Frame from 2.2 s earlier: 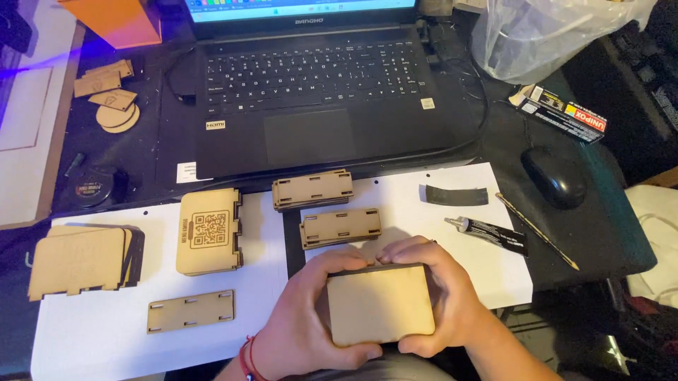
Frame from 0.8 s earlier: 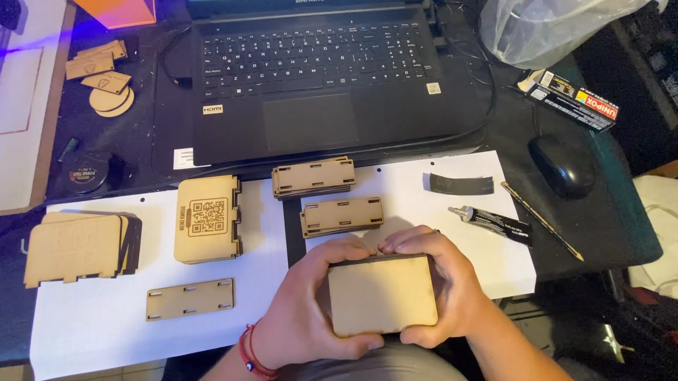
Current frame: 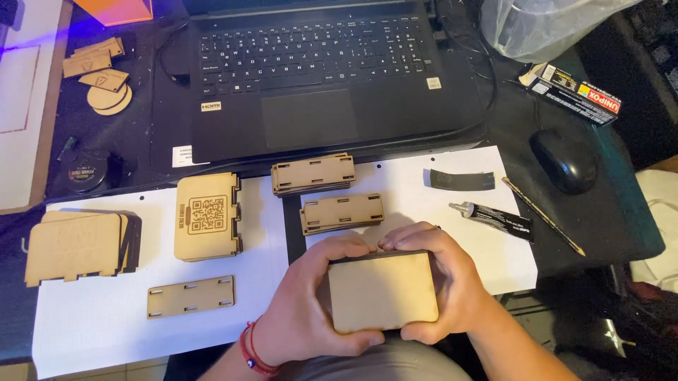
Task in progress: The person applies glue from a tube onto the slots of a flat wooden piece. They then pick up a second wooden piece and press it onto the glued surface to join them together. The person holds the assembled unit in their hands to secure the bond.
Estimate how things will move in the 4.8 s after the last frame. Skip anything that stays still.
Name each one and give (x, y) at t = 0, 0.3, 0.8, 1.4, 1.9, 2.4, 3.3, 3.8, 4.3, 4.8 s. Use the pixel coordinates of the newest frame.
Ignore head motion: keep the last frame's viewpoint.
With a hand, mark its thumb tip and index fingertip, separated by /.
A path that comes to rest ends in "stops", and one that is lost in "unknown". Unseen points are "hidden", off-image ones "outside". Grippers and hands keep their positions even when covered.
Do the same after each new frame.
right hand: (404, 333)/(402, 248) (405, 331)/(402, 248) (407, 336)/(404, 249) (407, 335)/(416, 233) (403, 330)/(408, 243) (403, 329)/(408, 247) stops

